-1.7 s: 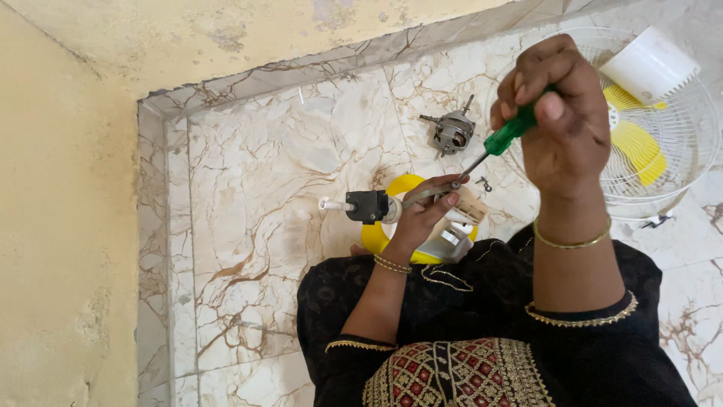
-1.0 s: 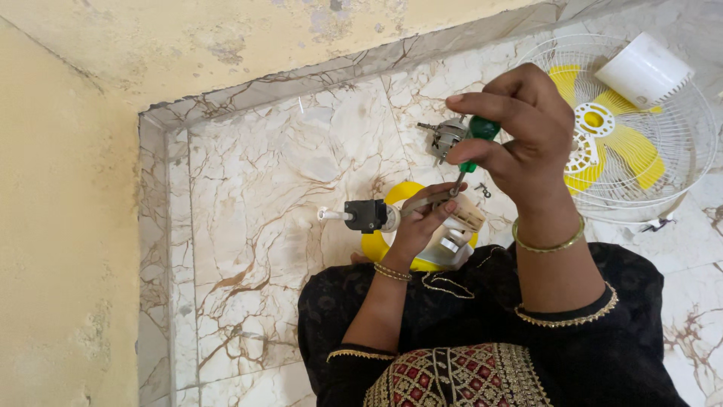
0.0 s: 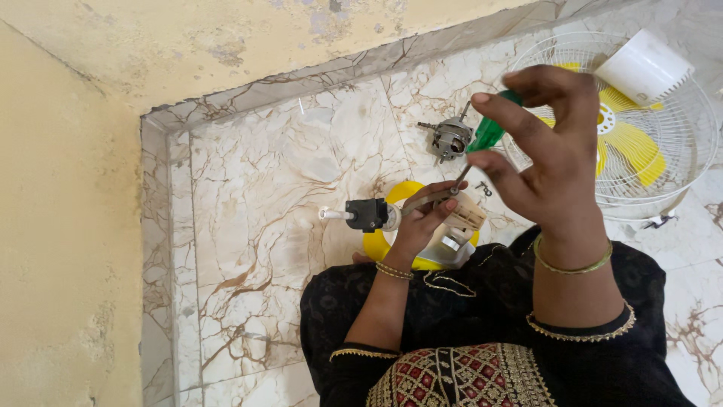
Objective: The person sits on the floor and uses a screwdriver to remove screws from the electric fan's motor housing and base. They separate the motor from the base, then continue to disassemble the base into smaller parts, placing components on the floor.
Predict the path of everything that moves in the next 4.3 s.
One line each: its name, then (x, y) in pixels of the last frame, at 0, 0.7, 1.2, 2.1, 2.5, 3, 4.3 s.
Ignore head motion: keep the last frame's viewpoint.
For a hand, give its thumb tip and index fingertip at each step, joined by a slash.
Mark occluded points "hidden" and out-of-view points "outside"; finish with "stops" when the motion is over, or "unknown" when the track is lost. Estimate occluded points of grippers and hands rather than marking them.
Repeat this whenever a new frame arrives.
green-handled screwdriver: (483, 138) (477, 134) (473, 141) (485, 133) (495, 129) (597, 186) hidden
left hand: (453, 202)/(457, 183) (452, 201)/(455, 183) (448, 201)/(450, 182) (450, 203)/(454, 185) (451, 202)/(453, 185) (450, 205)/(448, 178) (439, 205)/(439, 189)
right hand: (465, 143)/(479, 105) (463, 147)/(482, 101) (461, 154)/(474, 109) (461, 131)/(498, 83) (470, 124)/(504, 79) (609, 160)/(637, 126) (491, 203)/(489, 197)

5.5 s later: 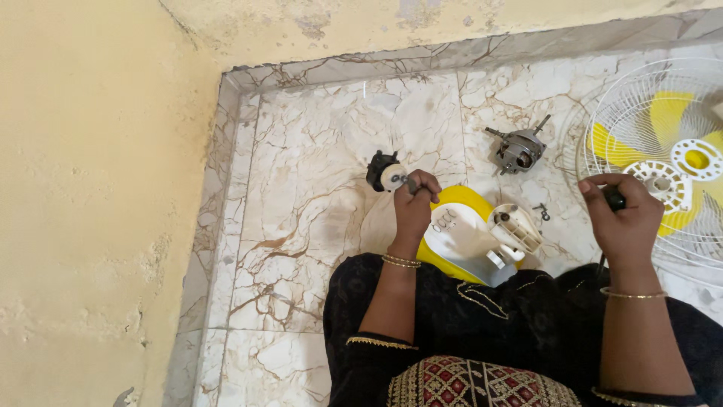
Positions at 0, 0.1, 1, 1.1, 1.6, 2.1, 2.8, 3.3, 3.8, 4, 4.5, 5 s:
green-handled screwdriver: (611, 201) (607, 205) (539, 228) (551, 233) (543, 238) (546, 237) (544, 238) (543, 241) (537, 234) (537, 238) (552, 267) (547, 257)
black gearbox with white knob: (381, 170) (393, 164) (467, 183) (478, 181) (462, 206) (471, 216) (466, 214) (464, 208) (460, 200) (460, 203) (437, 184) (476, 193)
white crank disc with metal link arm: (394, 177) (402, 177) (490, 196) (499, 198) (498, 213) (508, 217) (503, 220) (502, 215) (494, 209) (494, 212) (453, 185) (457, 172)
left hand: (428, 193)/(434, 191) (432, 194)/(438, 193) (498, 229)/(506, 204) (463, 213)/(477, 178) (469, 237)/(456, 180) (484, 248)/(467, 192) (475, 247)/(458, 197) (475, 238)/(457, 191) (469, 224)/(455, 187) (467, 226)/(455, 187) (456, 201)/(426, 172) (477, 210)/(476, 180)
right hand: (582, 185)/(590, 187) (573, 187)/(582, 188) (504, 210)/(516, 195) (513, 211)/(529, 199) (506, 225)/(503, 200) (501, 244)/(505, 196) (502, 238)/(505, 195) (502, 234)/(514, 195) (501, 229)/(504, 190) (499, 231)/(505, 192) (512, 249)/(528, 233) (497, 254)/(520, 220)

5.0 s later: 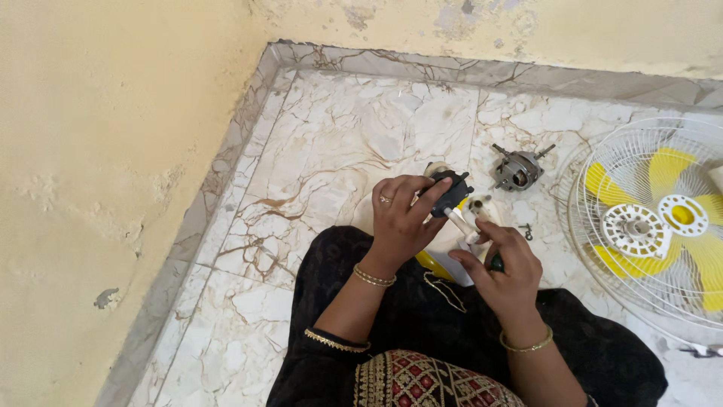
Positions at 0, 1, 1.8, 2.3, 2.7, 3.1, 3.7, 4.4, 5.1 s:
green-handled screwdriver: (495, 262) (633, 294) (615, 316) (591, 312) (556, 260) (507, 243) (558, 258) (475, 242) (475, 235)
black gearbox with white knob: (447, 192) (447, 208) (460, 224) (447, 219) (415, 197) (393, 183) (374, 191) (384, 195) (389, 195)
white crank disc with metal link arm: (436, 171) (459, 225) (480, 234) (468, 225) (439, 203) (408, 185) (388, 197) (399, 196) (403, 197)
small crank screw: hidden (457, 225) (481, 234) (469, 225) (441, 203) (409, 185) (390, 197) (402, 196) (405, 198)
left hand: (446, 210)/(448, 180) (428, 200)/(460, 217) (444, 219)/(478, 222) (431, 214)/(464, 214) (404, 194)/(432, 185) (374, 179)/(412, 177) (359, 187)/(385, 181) (367, 194)/(402, 183) (371, 193)/(404, 185)
right hand: (454, 252)/(480, 225) (722, 296)/outside outside (652, 367)/(686, 351) (595, 295)/(623, 286) (541, 267)/(542, 268) (620, 268)/(619, 269) (492, 259)/(522, 258) (493, 248)/(521, 251)

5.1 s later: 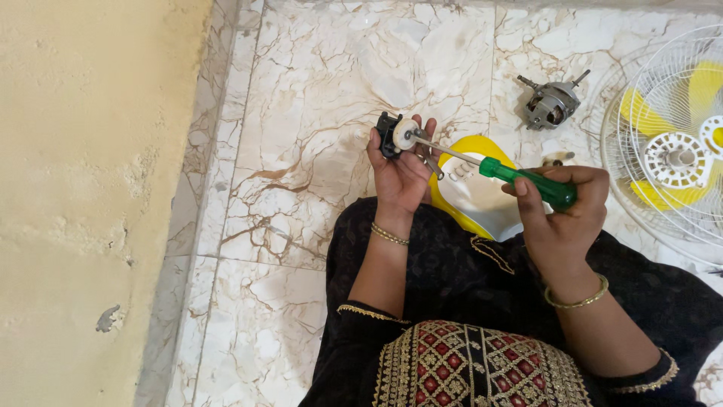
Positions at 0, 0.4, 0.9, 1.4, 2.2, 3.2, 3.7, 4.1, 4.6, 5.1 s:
green-handled screwdriver: (497, 170) (501, 167) (500, 170) (486, 168) (459, 154) (469, 143) (476, 148) (471, 146) (476, 143) (470, 151)
black gearbox with white knob: (390, 133) (388, 134) (390, 135) (396, 143) stops
left hand: (369, 134)/(405, 120) (369, 136)/(405, 120) (372, 138)/(407, 122) (378, 140)/(417, 133) (383, 140)/(415, 134) (385, 136)/(418, 131) (384, 138)/(419, 131) (382, 139)/(416, 131) (387, 144)/(423, 136) (384, 142)/(415, 134)
right hand: (519, 182)/(553, 182) (530, 174)/(562, 178) (524, 179)/(556, 181) (509, 194)/(518, 172) (476, 174)/(483, 158) (502, 160)/(488, 147) (489, 165)/(504, 158) (484, 168)/(475, 164) (517, 130)/(510, 102) (479, 151)/(504, 144)

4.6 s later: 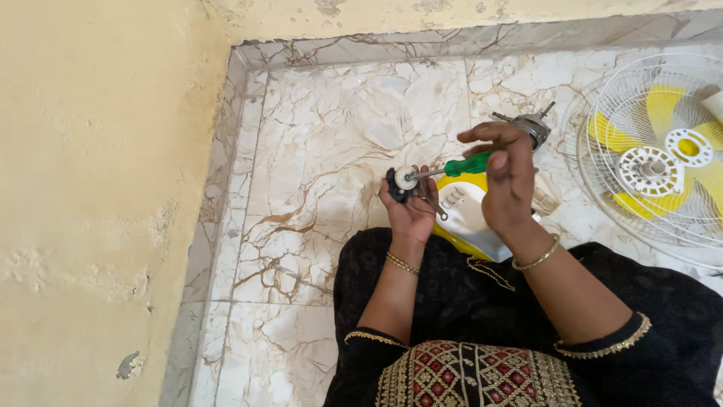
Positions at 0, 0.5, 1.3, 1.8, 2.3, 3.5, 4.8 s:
black gearbox with white knob: (396, 184) (393, 181) (390, 180) (388, 181) (386, 181) (371, 175) (396, 163)
white crank disc with metal link arm: (408, 179) (405, 177) (401, 176) (400, 176) (397, 175) (380, 169) (414, 162)
small crank screw: (409, 177) (408, 176) (403, 176) (401, 175) (397, 175) (383, 167) (409, 166)
left hand: (383, 179)/(415, 169) (379, 178)/(407, 168) (376, 178)/(406, 166) (373, 176)/(406, 166) (371, 178)/(402, 167) (354, 175)/(379, 160) (385, 163)/(404, 153)
right hand: (487, 152)/(479, 130) (460, 174)/(481, 167) (479, 167)/(485, 136) (464, 189)/(462, 165) (473, 178)/(471, 158) (486, 190)/(480, 187) (448, 167)/(434, 169)

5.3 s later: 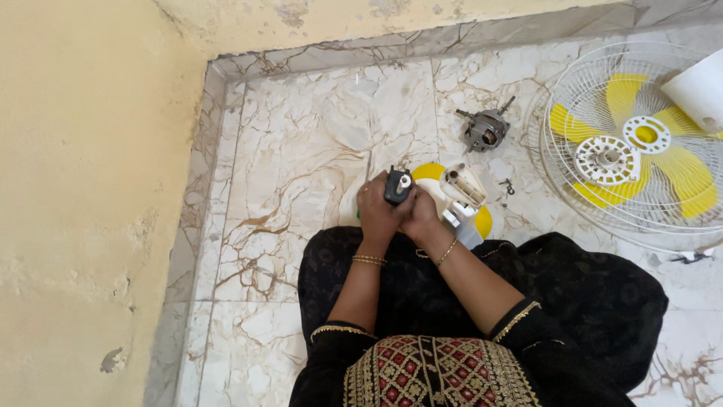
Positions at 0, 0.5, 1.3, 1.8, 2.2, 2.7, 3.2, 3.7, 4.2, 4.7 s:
black gearbox with white knob: (396, 185) (375, 190) (379, 198) (379, 194) (382, 194) (393, 195) (397, 194) (371, 183) (369, 186) (345, 186)
white crank disc with metal link arm: (373, 189) (388, 198) (392, 205) (392, 200) (393, 199) (406, 202) (409, 201) (387, 190) (382, 196) (424, 214)
left hand: (414, 193)/(387, 175) (371, 184)/(382, 189) (377, 189)/(385, 193) (383, 191)/(379, 187) (375, 185)/(390, 190) (386, 185)/(403, 193) (387, 184)/(409, 189) (355, 185)/(383, 171) (349, 191)/(387, 169) (328, 191)/(352, 170)
right hand: (411, 183)/(399, 180) (399, 203)/(398, 197) (394, 211)/(396, 207) (372, 224)/(371, 211) (510, 185)/(514, 182) (538, 236)/(543, 232) (544, 219)/(549, 216) (471, 223)/(474, 218) (374, 211)/(379, 177) (437, 226)/(407, 194)

